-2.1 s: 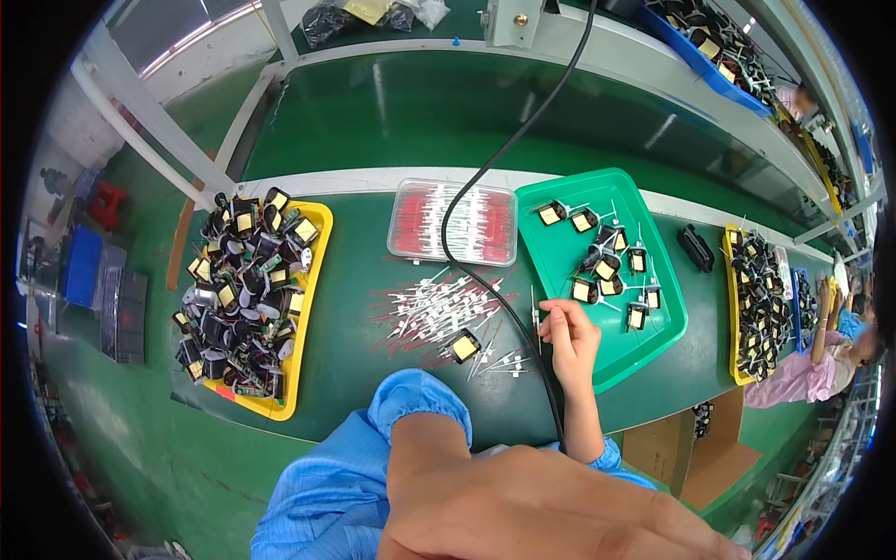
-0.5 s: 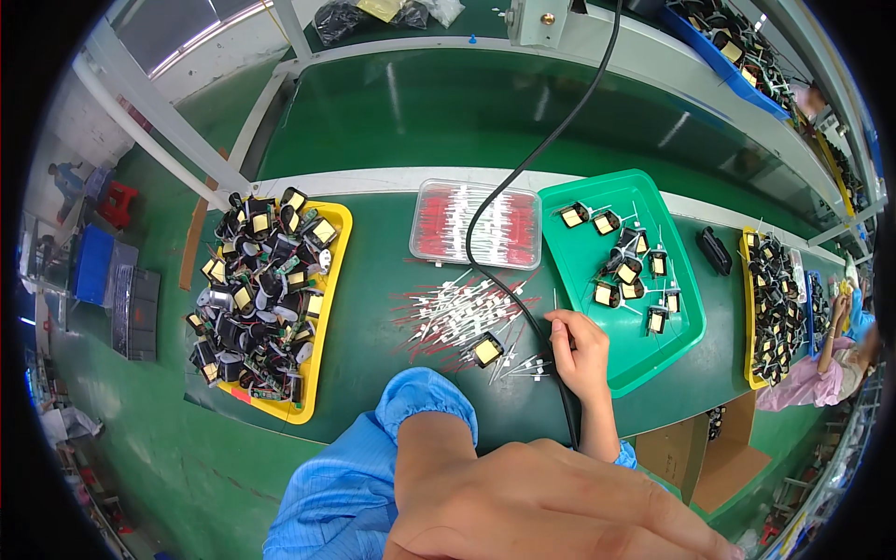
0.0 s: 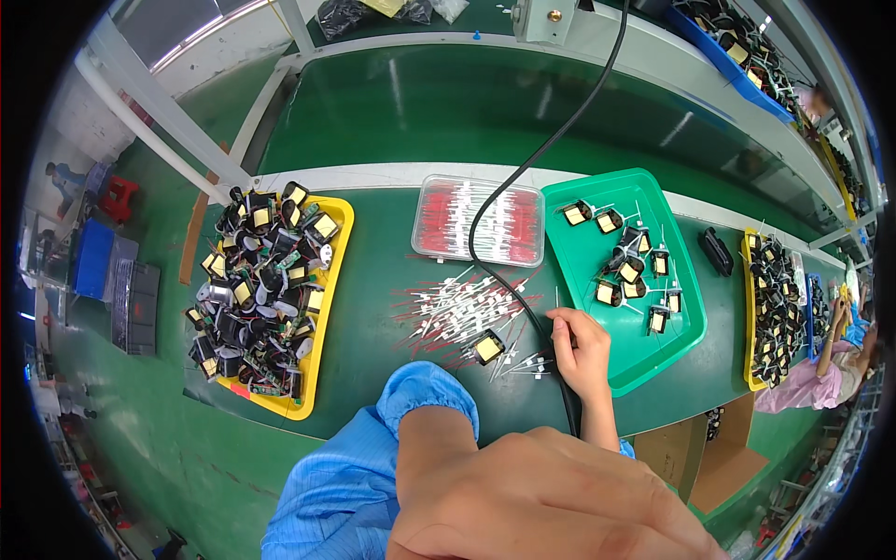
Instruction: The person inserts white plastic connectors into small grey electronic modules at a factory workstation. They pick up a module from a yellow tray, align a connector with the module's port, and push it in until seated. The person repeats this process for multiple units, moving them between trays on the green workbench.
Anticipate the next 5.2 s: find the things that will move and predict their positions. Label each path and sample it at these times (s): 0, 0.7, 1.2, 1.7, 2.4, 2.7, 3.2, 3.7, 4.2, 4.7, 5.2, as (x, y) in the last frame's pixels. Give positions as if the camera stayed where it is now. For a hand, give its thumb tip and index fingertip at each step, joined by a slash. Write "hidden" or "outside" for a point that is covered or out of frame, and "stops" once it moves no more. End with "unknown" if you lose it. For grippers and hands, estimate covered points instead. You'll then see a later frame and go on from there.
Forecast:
left hand: outside outside outside (540, 435)/(547, 409) (501, 348)/(480, 324) (505, 350)/(487, 325) (279, 380)/(266, 288) (321, 400)/(297, 312) (336, 395)/(309, 308) (341, 364)/(317, 279) (445, 305)/(426, 248)
right hand: (560, 321)/(554, 317) (559, 322)/(554, 318) (559, 320)/(554, 318) (562, 320)/(556, 315) (578, 327)/(572, 320) (566, 419)/(562, 414) (696, 330)/(686, 298) (672, 338)/(660, 302) (673, 324)/(657, 288) (671, 308)/(651, 274) (653, 320)/(642, 306)

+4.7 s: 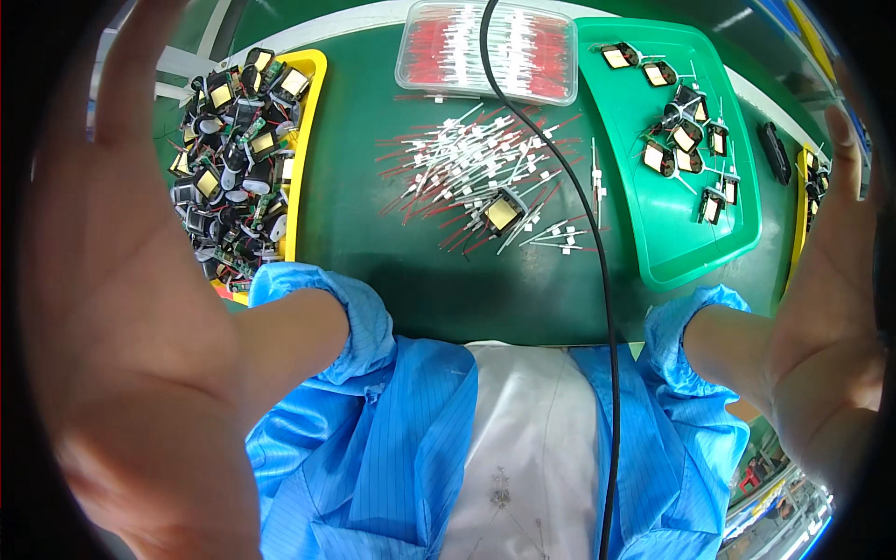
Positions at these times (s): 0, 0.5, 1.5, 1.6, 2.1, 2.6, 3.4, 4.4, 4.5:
black module with grey cap and yellow label: (503, 211) (503, 211) (519, 185) (522, 183) (497, 160) (493, 156) (487, 234) (537, 229) (532, 224)
white connector with red wires: hidden hidden hidden hidden (635, 137) (596, 123) (556, 189) (657, 217) (652, 223)
left hand: (150, 274)/(123, 130) (397, 128)/(366, 44) (549, 206)/(528, 161) (552, 205)/(534, 163) (514, 173)/(513, 138) (507, 165)/(512, 144) (537, 215)/(542, 221) (556, 277)/(552, 200) (555, 273)/(553, 197)
right hand: (790, 195)/(759, 130) (735, 206)/(719, 182) (585, 241)/(584, 237) (605, 251)/(604, 247) (624, 149)/(644, 151) (605, 145)/(596, 117) (565, 181)/(549, 169) (653, 238)/(651, 200) (640, 239)/(654, 209)

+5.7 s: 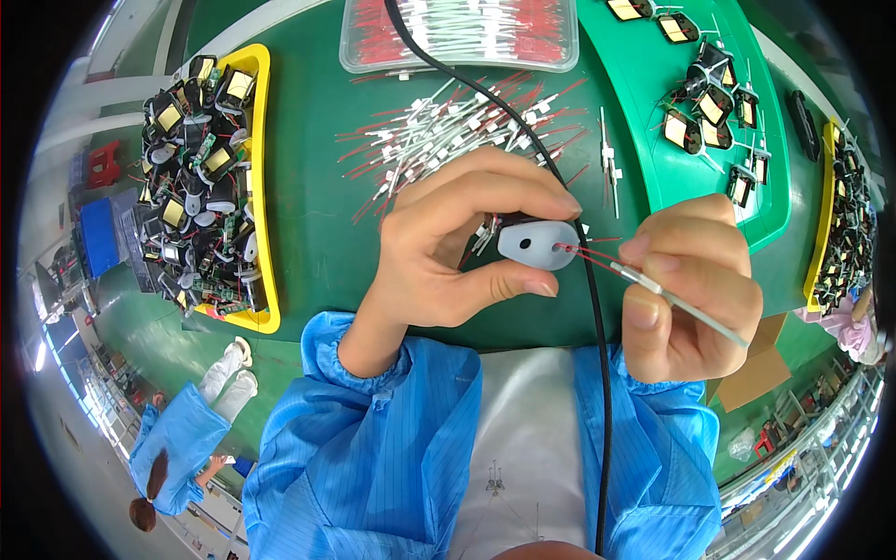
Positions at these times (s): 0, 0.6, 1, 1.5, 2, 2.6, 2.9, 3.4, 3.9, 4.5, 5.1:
black module with grey cap and yellow label: (532, 241) (528, 239) (525, 238) (525, 239) (516, 254) (508, 228) (501, 250) (513, 228) (524, 281) (509, 267) (519, 216)
white connector with red wires: (644, 283) (623, 295) (615, 294) (581, 249) (577, 271) (562, 233) (558, 258) (568, 227) (569, 274) (562, 267) (568, 212)
left hand: (557, 311)/(555, 204) (556, 296)/(552, 203) (554, 281)/(555, 203) (556, 301)/(551, 202) (551, 323)/(537, 226) (556, 280)/(518, 202) (551, 302)/(518, 218) (558, 262)/(520, 199) (552, 312)/(553, 264) (556, 294)/(532, 242) (557, 259)/(525, 196)
right hand: (622, 310)/(662, 259) (578, 296)/(635, 280) (576, 293)/(629, 283) (562, 262)/(585, 224) (565, 279)/(579, 249) (544, 243)/(565, 215) (539, 261)/(556, 237) (563, 240)/(586, 206) (569, 275)/(580, 247) (555, 264)/(575, 243) (570, 214)/(583, 192)

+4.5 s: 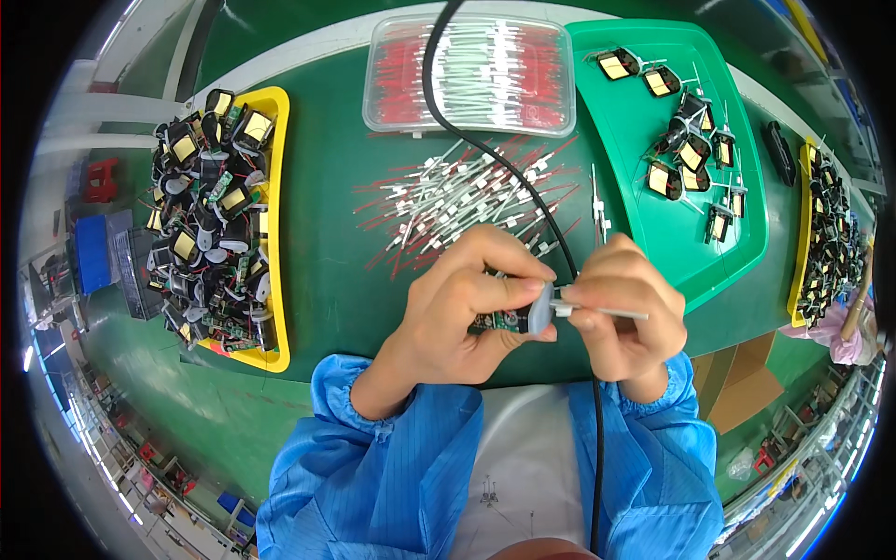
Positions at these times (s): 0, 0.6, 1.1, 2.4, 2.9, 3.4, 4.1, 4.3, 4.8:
black module with grey cap and yellow label: (521, 311) (521, 263) (526, 269) (488, 237) (479, 248) (516, 243) (478, 244) (480, 243) (519, 237)
white connector with red wires: (566, 309) (569, 263) (567, 267) (547, 226) (534, 238) (557, 239) (533, 237) (545, 242) (562, 240)
left hand: (559, 333)/(543, 290) (559, 303)/(532, 250) (562, 302)/(532, 254) (508, 252)/(496, 218) (507, 254)/(492, 217) (556, 270)/(539, 235) (523, 262)/(508, 230) (518, 260)/(503, 223) (536, 273)/(512, 175)
right hand: (559, 308)/(577, 289) (570, 265)/(581, 246) (568, 267)/(572, 257) (540, 246)/(548, 235) (532, 260)/(540, 254) (556, 252)/(558, 247) (532, 257)/(536, 249) (539, 266)/(542, 254) (542, 284)/(540, 233)

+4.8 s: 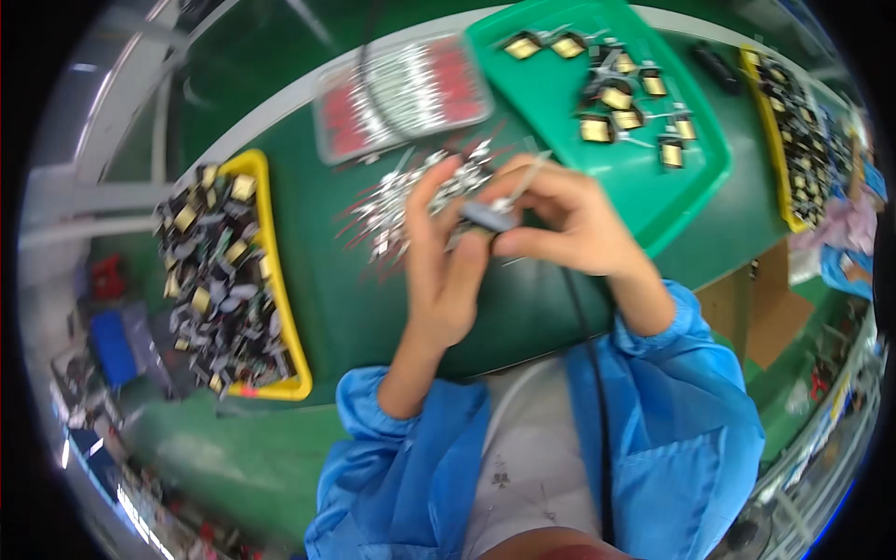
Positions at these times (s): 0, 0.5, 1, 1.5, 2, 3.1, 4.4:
black module with grey cap and yellow label: (483, 221) (500, 225) (613, 163) stops
black module with grey cap and yellow label: hidden hidden (235, 231) (232, 247) (393, 189) (464, 240) (434, 278)
white connector with red wires: hidden hidden (545, 252) (545, 252) (537, 254) (508, 236) (547, 245)
left hand: (485, 235)/(445, 164) (483, 233)/(466, 210) (239, 236)/(231, 220) (242, 227)/(232, 231) (356, 216)/(358, 201) (467, 265)/(466, 195) (447, 278)/(462, 252)
right hand: (500, 247)/(482, 203) (510, 254)/(500, 198) (679, 146)/(688, 133) (590, 179)/(590, 167) (557, 256)/(553, 245) (515, 230)/(489, 217) (548, 267)/(549, 227)

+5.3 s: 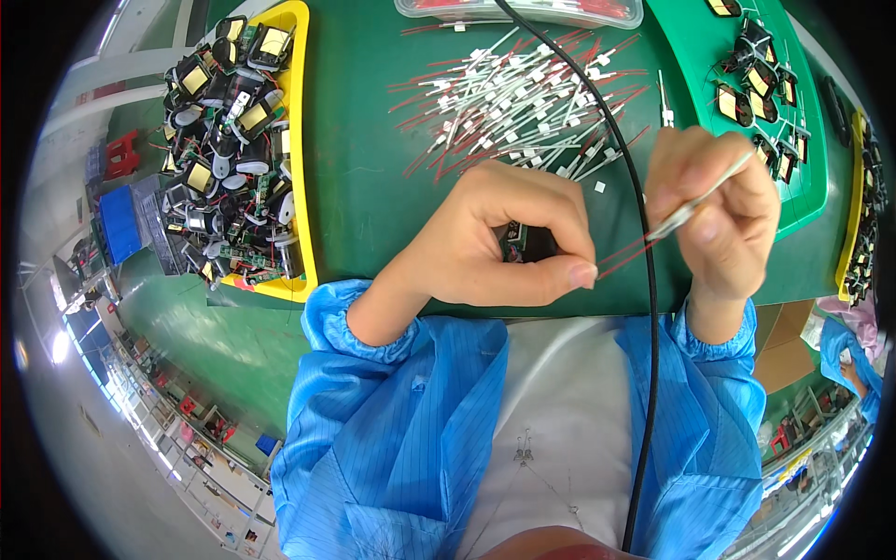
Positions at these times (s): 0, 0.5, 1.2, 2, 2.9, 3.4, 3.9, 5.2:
black module with grey cap and yellow label: (529, 244) (564, 190) (565, 209) hidden (572, 219) (573, 204) (575, 218) (573, 219)
white connector with red wires: (678, 218) (732, 229) (692, 259) (680, 272) (660, 256) (630, 209) (623, 224) (620, 219)
left hand: (578, 272)/(573, 273) (588, 237)/(597, 157) (581, 290)/(586, 178) unknown
right hand: (703, 221)/(693, 180) (740, 265)/(747, 204) (668, 294)/(710, 262) (652, 296)/(699, 283) (646, 282)/(681, 258) (629, 228)/(643, 190) (622, 253)/(627, 207) (610, 236)/(624, 199)

